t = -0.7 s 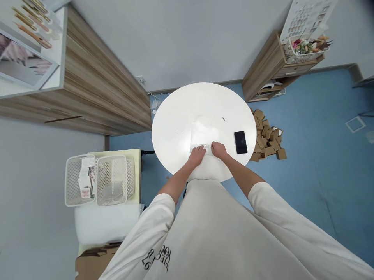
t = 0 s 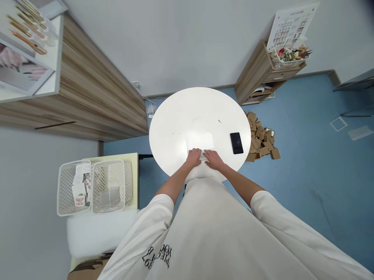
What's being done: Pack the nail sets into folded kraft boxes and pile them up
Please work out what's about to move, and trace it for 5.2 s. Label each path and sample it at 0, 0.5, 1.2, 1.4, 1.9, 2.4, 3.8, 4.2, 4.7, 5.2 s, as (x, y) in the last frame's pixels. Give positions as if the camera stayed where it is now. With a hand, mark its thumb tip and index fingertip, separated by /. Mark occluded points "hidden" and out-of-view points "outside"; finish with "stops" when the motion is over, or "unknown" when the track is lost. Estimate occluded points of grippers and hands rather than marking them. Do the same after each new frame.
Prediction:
white bubble wrap sheet: (200, 145) (198, 152) (197, 146) (197, 148) (200, 153) (198, 151) (193, 150) (197, 148) stops
left hand: (199, 161)/(201, 155) (200, 165)/(200, 161) (197, 155)/(199, 148) (199, 159)/(200, 148) (198, 160)/(201, 151) (196, 165)/(201, 156) (190, 156)/(188, 157) (196, 156)/(196, 155) (196, 155)/(200, 154) (195, 156)/(198, 153)
right hand: (207, 162)/(203, 155) (204, 165)/(202, 161) (203, 150)/(201, 149) (202, 149)/(200, 147) (209, 152)/(214, 151) (208, 154)/(210, 152) (202, 162)/(197, 155) (203, 166)/(197, 155) (205, 164)/(198, 156) (205, 163)/(199, 159)

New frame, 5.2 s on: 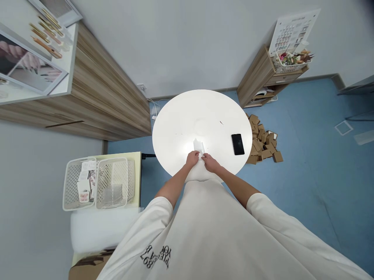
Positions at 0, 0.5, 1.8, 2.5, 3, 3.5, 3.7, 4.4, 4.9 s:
white bubble wrap sheet: (199, 148) (199, 147) (196, 147) (188, 148) (174, 151) stops
left hand: (197, 156)/(200, 153) (197, 160)/(202, 152) (194, 162)/(197, 151) (185, 164)/(188, 152) (170, 166)/(173, 155) (171, 167)/(174, 158) (174, 174)/(175, 164) (182, 217)/(181, 204) (143, 255)/(137, 244)
right hand: (207, 163)/(201, 159) (207, 164)/(201, 158) (200, 146)/(198, 143) (191, 157)/(190, 150) (177, 162)/(177, 152) (189, 166)/(189, 159) (194, 170)/(192, 163) (199, 203)/(195, 195) (160, 230)/(156, 223)

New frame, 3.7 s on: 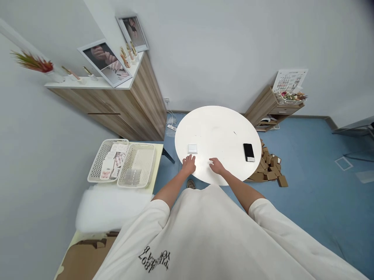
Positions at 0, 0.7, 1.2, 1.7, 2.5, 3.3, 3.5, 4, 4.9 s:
brown kraft folding box: (84, 260) (84, 260) (84, 260) (84, 260) (96, 265) (86, 246) (95, 221) (170, 168) (215, 148)
left hand: (193, 165)/(195, 157) (198, 204)/(197, 192) (155, 237)/(151, 225) (119, 274)/(110, 269) outside/(110, 278) outside (58, 277)/(74, 257) (170, 186)/(174, 180) (216, 158)/(218, 159)
right hand: (211, 164)/(209, 159) (214, 193)/(210, 188) (176, 213)/(172, 206) (128, 246)/(123, 241) (116, 261)/(107, 260) (71, 271)/(63, 268) (86, 250)/(69, 245) (182, 181)/(173, 172) (228, 161)/(222, 155)

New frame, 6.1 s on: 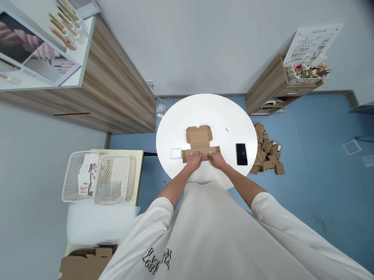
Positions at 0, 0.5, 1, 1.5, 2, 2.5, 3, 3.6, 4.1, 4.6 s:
left hand: (200, 161)/(201, 157) (200, 161)/(202, 153) (199, 161)/(202, 155) (190, 163)/(191, 153) (190, 163)/(187, 156) (197, 164)/(196, 156) (192, 163)/(193, 160) (192, 162)/(197, 150) stops
right hand: (211, 157)/(208, 157) (210, 140)/(208, 141) (211, 146)/(211, 143) (207, 159)/(205, 146) (207, 160)/(205, 146) (207, 160)/(205, 146) (207, 160)/(205, 146) (206, 160)/(205, 146) (217, 160)/(222, 153) (207, 161)/(208, 156)

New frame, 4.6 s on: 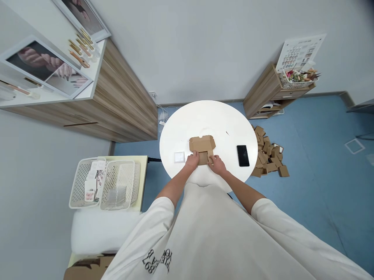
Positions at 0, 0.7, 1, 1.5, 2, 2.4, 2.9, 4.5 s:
white bubble wrap sheet: (179, 157) (179, 157) (179, 157) (178, 156) (181, 158) (195, 154) (204, 158) (203, 158)
left hand: (196, 166)/(200, 153) (195, 165)/(199, 153) (195, 165)/(199, 153) (184, 158)/(184, 152) (180, 159)/(175, 157) (192, 157)/(189, 152) (201, 162)/(203, 157) (191, 142)/(194, 144)
right hand: (209, 163)/(210, 158) (209, 164)/(212, 160) (210, 164)/(207, 153) (210, 163)/(208, 152) (210, 163)/(208, 152) (210, 163)/(208, 152) (211, 163)/(208, 152) (214, 142)/(212, 142)

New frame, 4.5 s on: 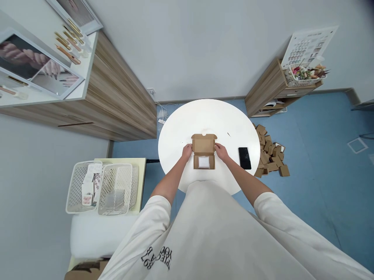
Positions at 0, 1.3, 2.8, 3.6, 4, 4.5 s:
brown kraft folding box: (204, 151) (203, 166) (204, 163) (206, 159) stops
left hand: (191, 144)/(194, 146) (195, 166)/(195, 164) unknown
right hand: (215, 145)/(213, 144) (214, 165)/(213, 161) (212, 172)/(212, 163) (216, 166)/(216, 154) (218, 159)/(217, 157) (217, 159)/(217, 159)

